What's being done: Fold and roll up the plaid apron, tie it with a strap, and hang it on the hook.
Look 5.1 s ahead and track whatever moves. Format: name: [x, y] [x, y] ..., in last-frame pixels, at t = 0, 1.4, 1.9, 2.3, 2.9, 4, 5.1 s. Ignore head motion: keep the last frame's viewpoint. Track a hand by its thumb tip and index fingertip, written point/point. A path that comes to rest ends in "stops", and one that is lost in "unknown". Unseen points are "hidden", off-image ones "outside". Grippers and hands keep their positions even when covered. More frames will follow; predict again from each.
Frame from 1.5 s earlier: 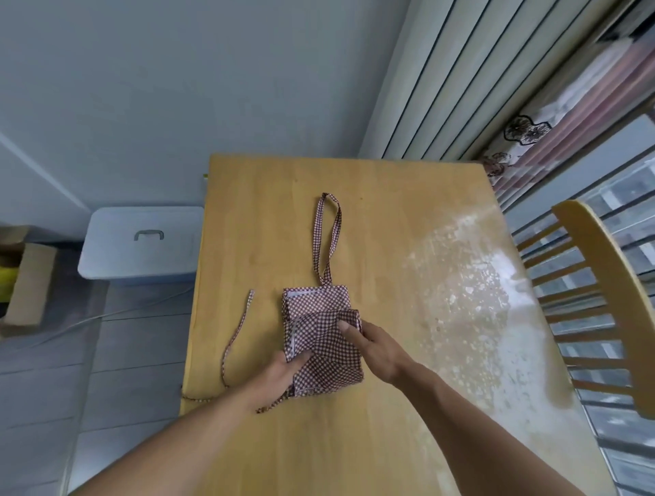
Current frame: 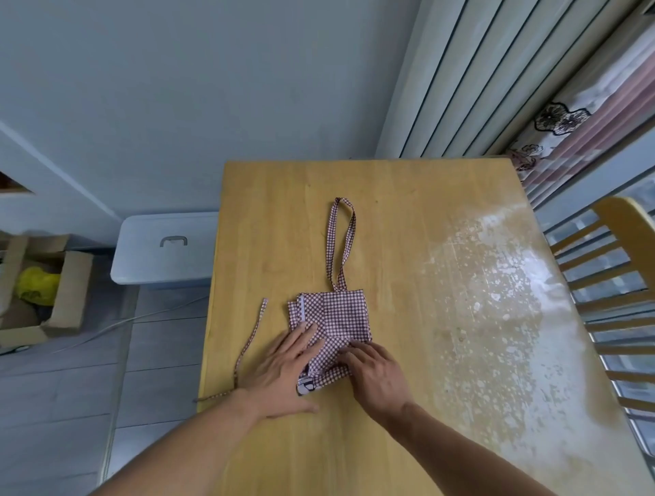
red and white plaid apron: [330, 335] [327, 400] [325, 402] [338, 401] [339, 404] [362, 398] [368, 421]
left hand: [327, 407]/[324, 334] [289, 405]/[277, 393] [261, 359]/[259, 344] [317, 374]/[314, 356] [315, 400]/[331, 371] [343, 402]/[332, 369] [309, 420]/[321, 413]
right hand: [350, 377]/[338, 364] [357, 400]/[345, 381] [340, 415]/[324, 378] [363, 402]/[386, 376] [352, 407]/[364, 393] [375, 412]/[374, 374] [373, 481]/[357, 440]

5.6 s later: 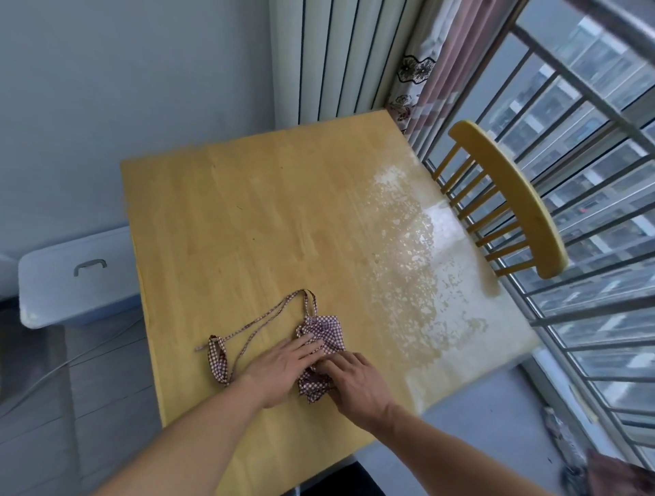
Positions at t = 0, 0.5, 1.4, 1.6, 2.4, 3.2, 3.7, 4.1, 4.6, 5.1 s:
red and white plaid apron: [321, 346] [317, 341] [319, 343] [316, 345] [326, 365] [388, 277] [388, 267] [386, 324] [380, 337] [368, 365]
left hand: [284, 371]/[327, 342] [314, 379]/[299, 375] [310, 345]/[298, 336] [313, 346]/[301, 334] [325, 342]/[324, 348] [362, 262]/[366, 274] [381, 249]/[384, 256] [388, 303]/[383, 307] [381, 315]/[389, 321] [383, 350]/[387, 353]
right hand: [329, 393]/[319, 372] [332, 343]/[336, 353] [323, 336]/[334, 331] [318, 340]/[332, 332] [323, 328]/[320, 336] [428, 296]/[414, 304] [430, 292]/[399, 350] [403, 300]/[392, 306] [408, 272]/[414, 300] [386, 341]/[383, 337]

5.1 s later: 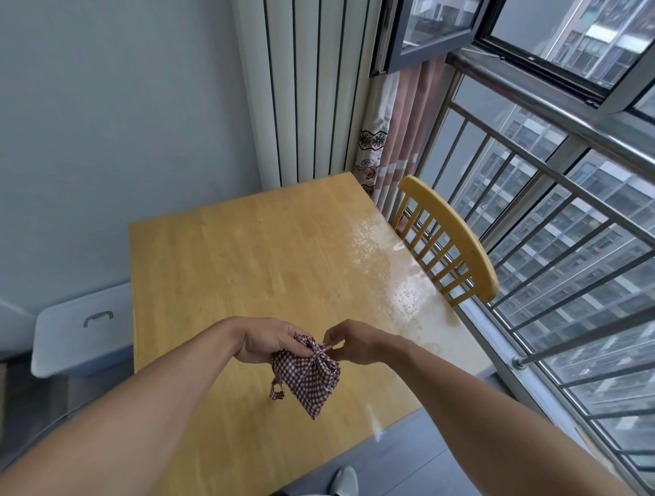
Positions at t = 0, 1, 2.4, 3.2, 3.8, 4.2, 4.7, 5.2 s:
red and white plaid apron: [307, 373] [296, 285] [312, 295] [302, 315] [279, 348] [293, 369] stops
left hand: [312, 356]/[320, 360] [285, 276]/[292, 277] [304, 287]/[318, 290] [292, 296]/[313, 306] [269, 336]/[267, 336] [291, 353]/[289, 356] [296, 358]/[299, 355] [302, 353]/[296, 359]
right hand: [327, 355]/[327, 353] [333, 335]/[341, 343] [330, 305]/[325, 306] [315, 314]/[347, 321] [287, 338]/[305, 350] [307, 362]/[306, 363] [303, 360]/[303, 357] [305, 358]/[306, 347]

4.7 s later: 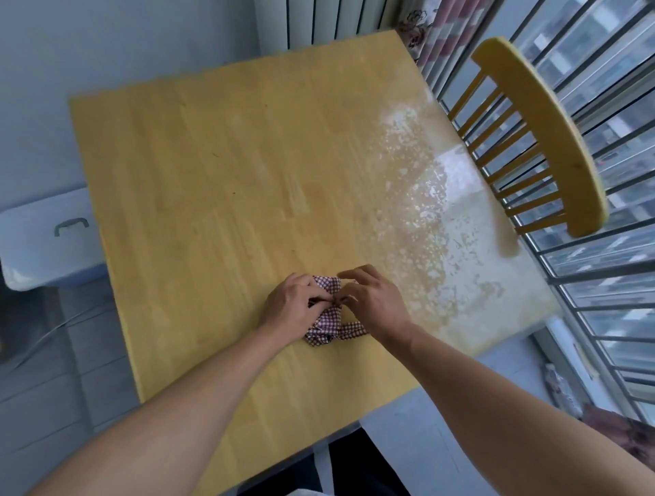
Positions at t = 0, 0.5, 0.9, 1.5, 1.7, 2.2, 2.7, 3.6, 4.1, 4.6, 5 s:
red and white plaid apron: [324, 312] [328, 316] [324, 316] [321, 315] [322, 319] [327, 323] [326, 326] [342, 310] [346, 308] [341, 315] [340, 316]
left hand: [329, 300]/[332, 296] [337, 295]/[329, 301] [322, 283]/[320, 295] [316, 296]/[314, 307] [316, 294]/[318, 305] [323, 301]/[324, 312] [320, 304]/[318, 316] [333, 301]/[332, 316] [343, 304]/[348, 308] [353, 309]/[344, 295] [347, 317]/[338, 291]
right hand: [338, 303]/[338, 300] [340, 300]/[342, 287] [329, 299]/[337, 287] [331, 300]/[319, 297] [331, 291]/[322, 292] [334, 297]/[335, 295] [332, 320]/[340, 319] [359, 313]/[364, 319] [369, 309]/[368, 313] [351, 310]/[347, 306] [350, 305]/[351, 299]

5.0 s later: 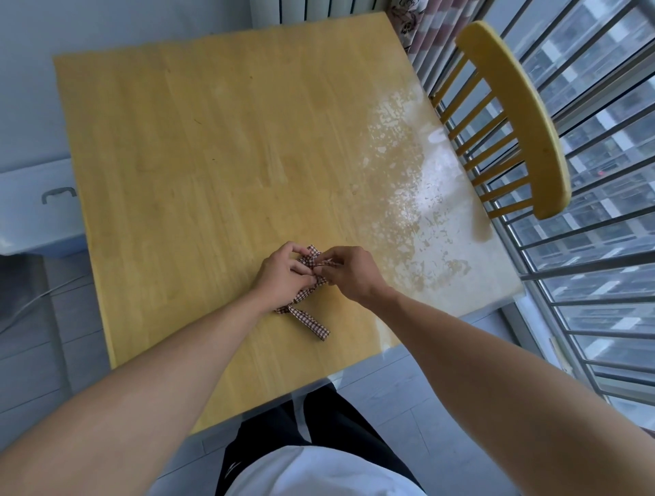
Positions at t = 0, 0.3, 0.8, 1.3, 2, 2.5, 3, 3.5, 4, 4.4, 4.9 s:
red and white plaid apron: [307, 280] [308, 277] [312, 273] [313, 272] [312, 274] [309, 275] [311, 276] [303, 281] [338, 245] [420, 201] outside
left hand: [315, 282]/[308, 258] [313, 284]/[305, 260] [306, 278]/[309, 270] [313, 278]/[318, 274] [309, 282]/[310, 279] [303, 279]/[299, 280] [296, 280]/[295, 284] [296, 264]/[282, 257] [338, 239]/[332, 251] [416, 209]/[412, 208] outside/[641, 454]
right hand: [317, 270]/[319, 264] [315, 273]/[319, 273] [326, 280]/[324, 288] [331, 277]/[327, 281] [321, 278]/[322, 291] [331, 277]/[329, 277] [340, 281]/[338, 280] [307, 296]/[320, 309] [328, 286]/[332, 285] [484, 349]/[476, 344] outside

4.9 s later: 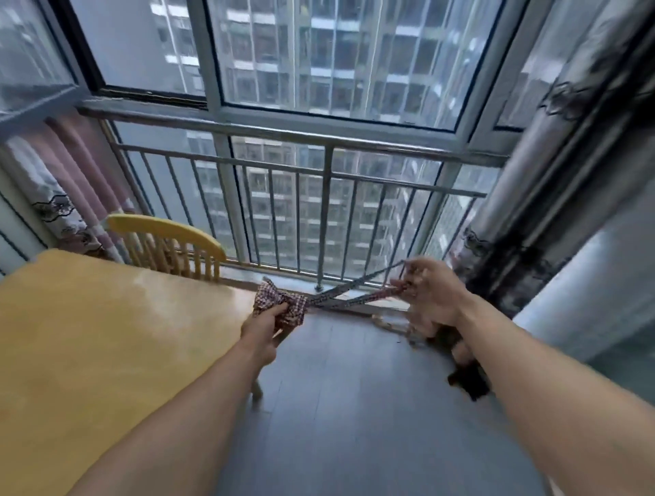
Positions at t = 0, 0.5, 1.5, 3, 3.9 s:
red and white plaid apron: [280, 305] [505, 319] outside outside outside
left hand: [291, 308]/[286, 306] [498, 343]/[492, 342] outside outside outside
right hand: [404, 265]/[405, 268] [577, 217]/[578, 211] outside outside outside

